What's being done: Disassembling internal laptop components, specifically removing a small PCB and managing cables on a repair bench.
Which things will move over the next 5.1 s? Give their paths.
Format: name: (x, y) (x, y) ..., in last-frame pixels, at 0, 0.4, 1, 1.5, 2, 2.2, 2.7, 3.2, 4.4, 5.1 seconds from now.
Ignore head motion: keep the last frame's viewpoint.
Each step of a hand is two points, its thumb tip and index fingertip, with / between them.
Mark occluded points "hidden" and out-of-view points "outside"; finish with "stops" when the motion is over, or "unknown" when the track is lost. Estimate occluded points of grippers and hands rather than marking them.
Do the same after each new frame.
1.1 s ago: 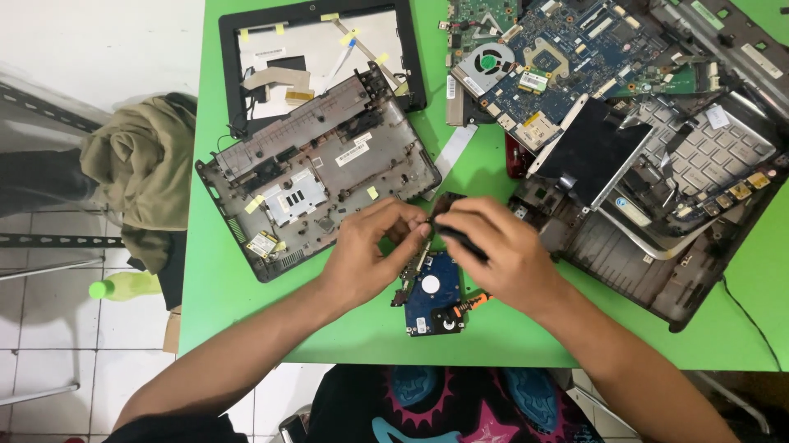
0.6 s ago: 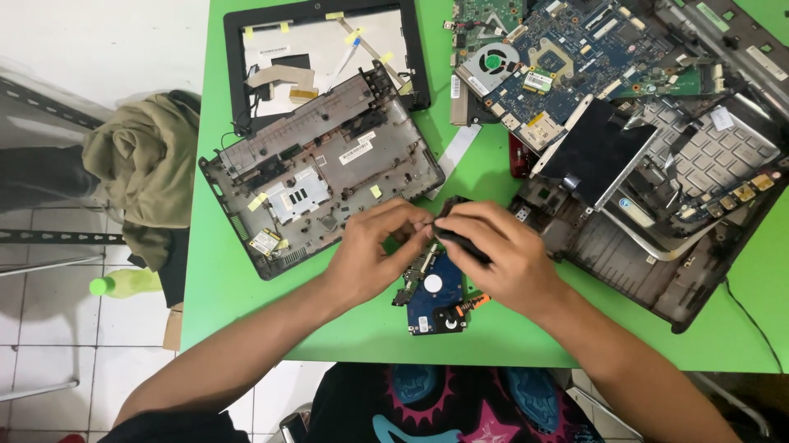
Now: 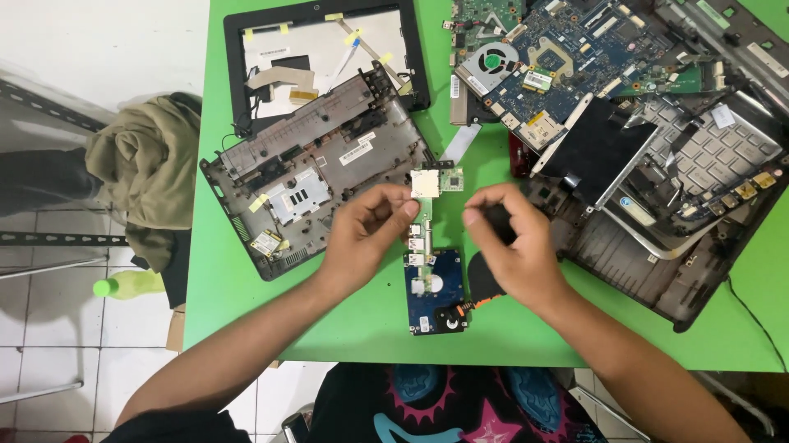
small green PCB with ports: (424, 225) (426, 222) (433, 231) (433, 228) (434, 222) (435, 223) (438, 226) (432, 227) (441, 247) (437, 246)
black cloth piece: (488, 256) (482, 259) (481, 261) (486, 255) (490, 250) (491, 251) (490, 253) (480, 247) (477, 250) (482, 242)
left hand: (412, 207)/(417, 201) (412, 211)/(411, 202) (427, 227)/(420, 216) (425, 228)/(415, 217) (428, 232)/(413, 218) (427, 232)/(410, 219) (426, 232)/(411, 218) (426, 227)/(418, 212) (438, 250)/(438, 231) (436, 246)/(436, 229)
right hand: (469, 215)/(465, 207) (439, 233)/(430, 229) (444, 233)/(439, 248) (447, 228)/(442, 227) (450, 226)/(446, 220) (449, 227)/(448, 224) (450, 228)/(447, 224) (489, 227)/(481, 195) (477, 224)/(464, 217) (460, 230)/(460, 210)

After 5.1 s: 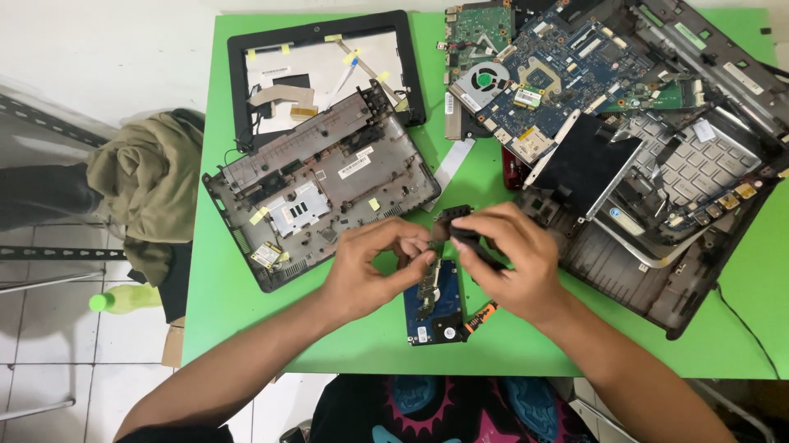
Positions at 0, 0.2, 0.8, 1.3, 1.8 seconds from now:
right hand: (457, 240)/(457, 220) (477, 216)/(477, 204) (456, 236)/(458, 225) (465, 232)/(463, 222) (486, 213)/(484, 206)

